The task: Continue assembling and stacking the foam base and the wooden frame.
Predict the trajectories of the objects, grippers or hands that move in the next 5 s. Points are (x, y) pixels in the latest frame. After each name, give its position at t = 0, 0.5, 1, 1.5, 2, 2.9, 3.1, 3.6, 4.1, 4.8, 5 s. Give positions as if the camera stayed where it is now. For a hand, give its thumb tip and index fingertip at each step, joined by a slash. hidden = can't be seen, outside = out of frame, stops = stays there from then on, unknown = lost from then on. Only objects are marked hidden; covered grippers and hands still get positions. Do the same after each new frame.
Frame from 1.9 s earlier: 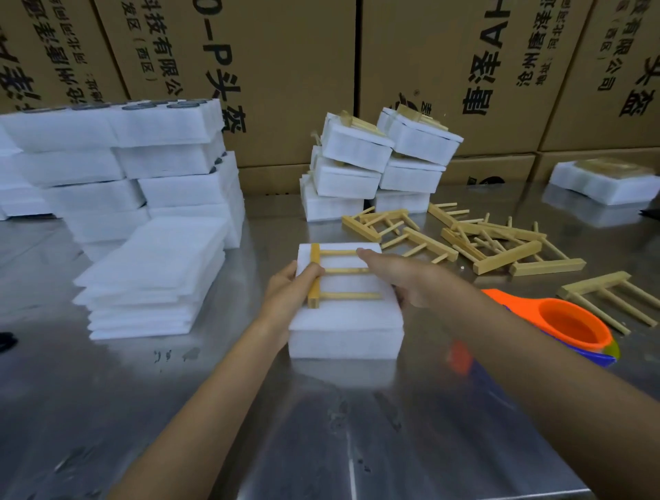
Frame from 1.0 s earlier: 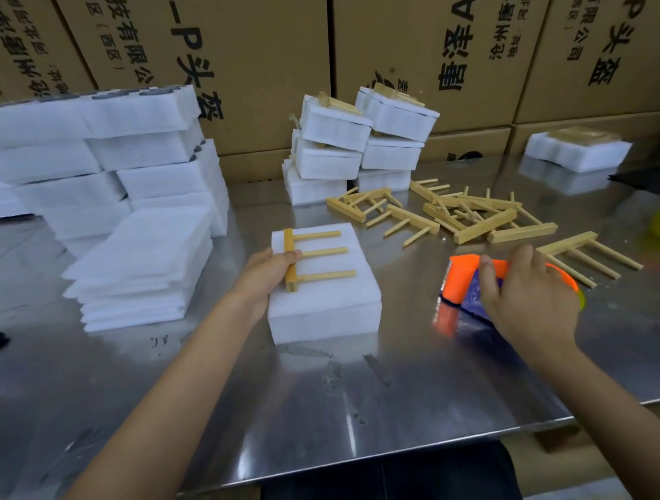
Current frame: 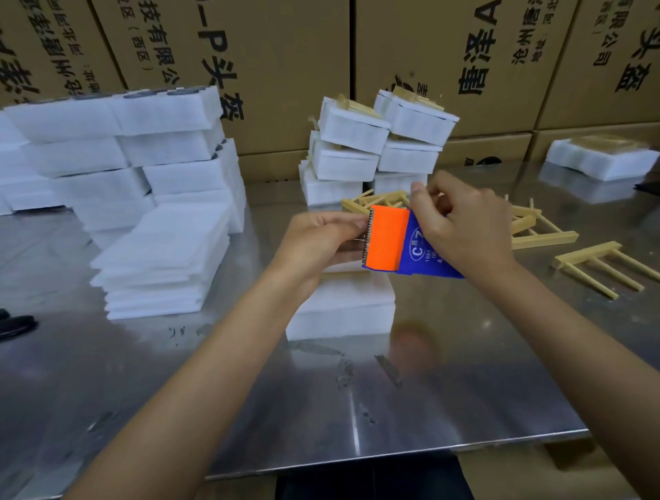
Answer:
orange and blue tape dispenser: (421, 242) (407, 224) (449, 254) (444, 263) (446, 265) (478, 268) (478, 268) (464, 272) (500, 278) (510, 279) (510, 279)
left hand: (360, 226)/(371, 223) (331, 209)/(340, 206) (235, 237)/(227, 236) (288, 280)/(291, 272) (292, 231)/(287, 201) (398, 230)/(392, 239) (423, 246)/(411, 262) (416, 236)/(420, 251) (419, 235)/(428, 247) (400, 229)/(418, 219) (397, 228)/(414, 216)
right hand: (418, 183)/(429, 203) (388, 170)/(414, 206) (404, 211)/(443, 225) (405, 223)/(439, 234) (408, 221)/(440, 232) (441, 224)/(474, 233) (442, 224)/(475, 233) (430, 227)/(463, 232) (467, 232)/(476, 218) (429, 237)/(426, 229) (409, 240)/(407, 245)

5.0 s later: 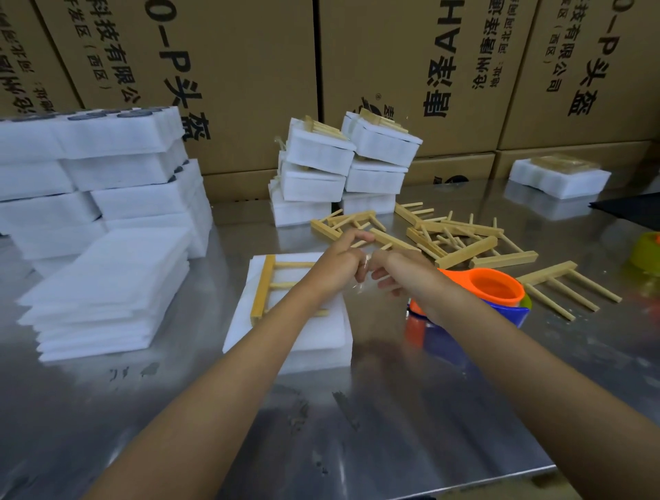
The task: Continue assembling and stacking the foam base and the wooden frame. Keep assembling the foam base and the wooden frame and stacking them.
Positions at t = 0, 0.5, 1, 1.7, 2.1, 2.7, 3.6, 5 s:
white foam block with cover sheet: (291, 313) (291, 313) (291, 313) (292, 286) (298, 269) (270, 257) (242, 243) (241, 205)
wooden three-peg frame: (278, 287) (278, 287) (278, 287) (291, 271) (291, 249) (259, 231) (238, 225) (239, 190)
left hand: (357, 255)/(374, 242) (356, 255)/(374, 245) (325, 238)/(342, 220) (239, 264)/(261, 261) (255, 253)/(274, 253) (228, 240)/(252, 237) (270, 268)/(254, 235) (262, 224)/(262, 197)
right hand: (367, 268)/(366, 273) (374, 267)/(378, 252) (381, 273)/(376, 282) (342, 288)/(341, 293) (346, 264)/(334, 265) (324, 249)/(303, 259) (277, 265)/(278, 251) (292, 259)/(282, 252)

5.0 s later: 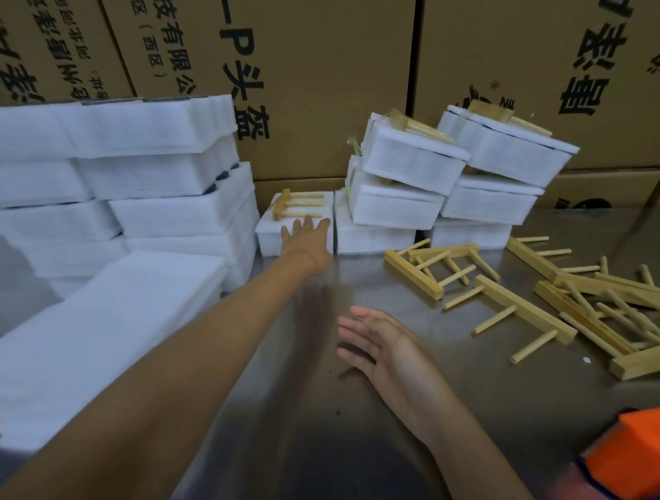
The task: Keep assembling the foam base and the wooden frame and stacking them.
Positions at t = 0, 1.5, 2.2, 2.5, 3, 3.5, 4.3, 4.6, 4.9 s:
white foam block holding six cups: (153, 125) (336, 401) (342, 398) (336, 439) (341, 430) (340, 422) (403, 498) outside outside
thin white foam sheet: (93, 330) (93, 330) (82, 357) (299, 407) (327, 374) (338, 378) (399, 448) (411, 473) (410, 477)
wooden three-peg frame: (513, 318) (513, 318) (513, 318) (513, 318) (513, 318) (519, 310) (461, 272) outside (393, 492)
left hand: (321, 252)/(324, 216) outside/(460, 430) (188, 337)/(187, 318) (440, 424)/(435, 354) (330, 350)/(301, 307) (295, 307)/(317, 314) (318, 356)/(325, 346) (299, 354)/(328, 358) (291, 392)/(315, 385)
right hand: (362, 322)/(347, 309) (454, 377)/(415, 360) (435, 393)/(404, 378) (438, 392)/(409, 385) (428, 329)/(422, 342) (480, 316)/(507, 294) (483, 240)/(445, 230) (363, 409)/(322, 397) (385, 386)/(418, 337)

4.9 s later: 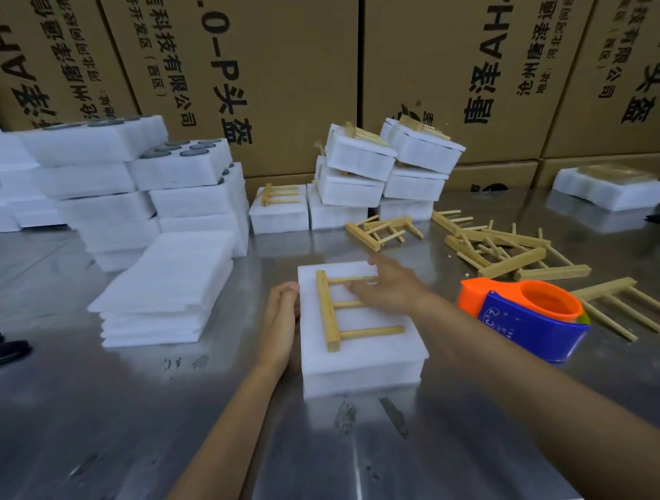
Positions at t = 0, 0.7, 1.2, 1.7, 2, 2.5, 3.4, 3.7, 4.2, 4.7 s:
orange and blue tape dispenser: (526, 316) (506, 310) (518, 312) (486, 289) (440, 287) (474, 279) (476, 298) stops
left hand: (294, 287)/(307, 288) (307, 288)/(318, 278) (290, 255)/(291, 242) (397, 288)/(421, 275) (359, 270)/(369, 270) (210, 263)/(214, 265) (301, 323)/(309, 305) (307, 322)/(312, 291) (276, 268)/(273, 281) (295, 322)/(273, 275)
right hand: (346, 280)/(365, 261) (516, 286)/(526, 322) (550, 264)/(540, 309) (512, 216)/(503, 272) (449, 209)/(456, 258) (458, 224)/(477, 249) (448, 247)/(468, 271) (448, 246)/(468, 270) (453, 246)/(472, 271) (453, 246)/(473, 272)

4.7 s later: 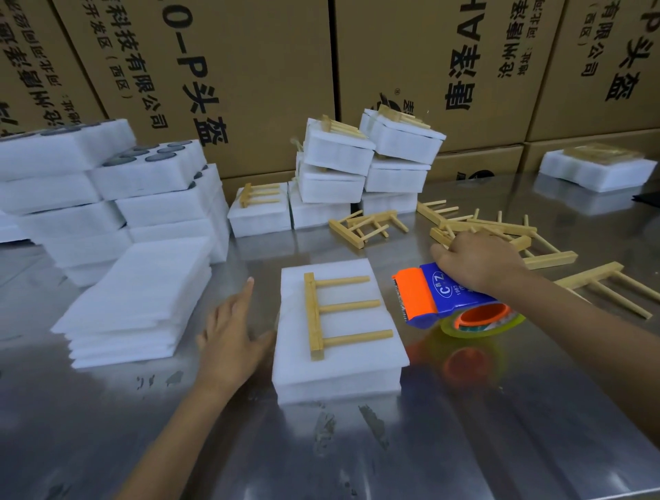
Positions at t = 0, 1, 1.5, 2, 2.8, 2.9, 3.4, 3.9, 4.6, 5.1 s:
orange and blue tape dispenser: (456, 297) (459, 292) (488, 305) (483, 308) (468, 306) (469, 307) (479, 310) (493, 308) stops
left hand: (273, 330)/(248, 282) (379, 276)/(374, 258) (375, 259)/(380, 253) (413, 285)/(399, 297) (410, 290)/(413, 296) (410, 277)/(410, 285) (404, 272)/(410, 277) (404, 273)/(410, 279) (384, 254)/(382, 261) (273, 328)/(266, 352)
right hand: (432, 241)/(454, 267) (433, 238)/(448, 249) (463, 251)/(480, 264) (452, 255)/(472, 266) (459, 259)/(471, 266) (456, 263)/(466, 267) (475, 263)/(485, 287) (483, 257)/(504, 275) (417, 305)/(410, 299) (378, 313)/(387, 319)

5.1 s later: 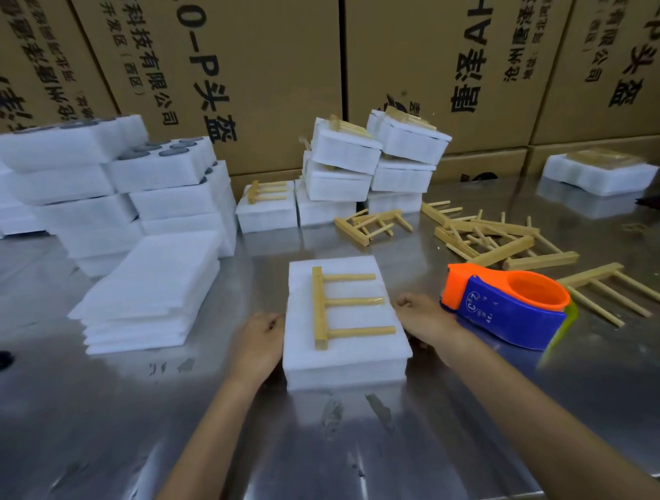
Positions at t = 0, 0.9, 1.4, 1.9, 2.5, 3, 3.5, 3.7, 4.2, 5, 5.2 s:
white foam block holding six cups: (344, 327) (319, 250) (290, 201) (270, 175) (278, 179) (267, 179) stops
thin white foam sheet: (343, 310) (317, 232) (287, 186) (270, 163) (279, 168) (267, 167) stops
wooden three-peg frame: (341, 304) (318, 222) (274, 179) (274, 158) (279, 164) (270, 163) stops
white foam block holding six cups: (164, 164) (164, 164) (164, 164) (164, 164) (164, 164) (167, 158) (250, 174) (282, 240) (331, 295) stops
left hand: (282, 319)/(276, 342) (256, 241)/(278, 236) (252, 205)/(258, 204) (265, 159)/(264, 174) (270, 172)/(269, 161) (192, 164)/(169, 146) (278, 194)/(262, 184) (328, 265)/(315, 255) (343, 292)/(340, 293) (183, 263)/(185, 257) (208, 219)/(215, 220)
right hand: (384, 307)/(393, 312) (361, 245)/(334, 241) (335, 234)/(311, 237) (351, 239)/(327, 240) (344, 244)/(324, 244) (339, 246)/(322, 247) (343, 251)/(331, 251) (344, 248)/(330, 252) (353, 288)/(354, 275) (351, 286)/(360, 273) (351, 285)/(361, 273)

